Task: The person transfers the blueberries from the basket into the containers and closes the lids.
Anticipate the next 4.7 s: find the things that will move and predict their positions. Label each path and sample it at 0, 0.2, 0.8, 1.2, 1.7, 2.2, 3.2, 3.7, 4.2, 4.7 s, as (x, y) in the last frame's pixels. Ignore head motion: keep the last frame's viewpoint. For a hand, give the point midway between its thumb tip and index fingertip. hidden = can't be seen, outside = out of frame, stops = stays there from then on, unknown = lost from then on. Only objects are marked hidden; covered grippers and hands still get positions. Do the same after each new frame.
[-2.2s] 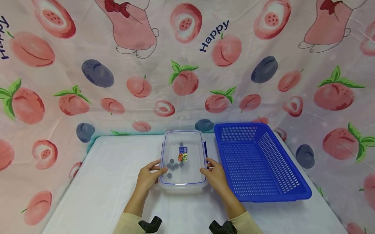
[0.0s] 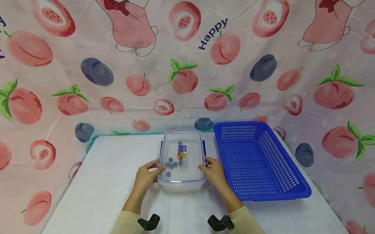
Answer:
left hand: (164, 162) (164, 163) (164, 163) (161, 162) (162, 160) (161, 159) (163, 153) stops
right hand: (203, 161) (203, 161) (203, 161) (204, 159) (204, 160) (205, 159) (204, 153) stops

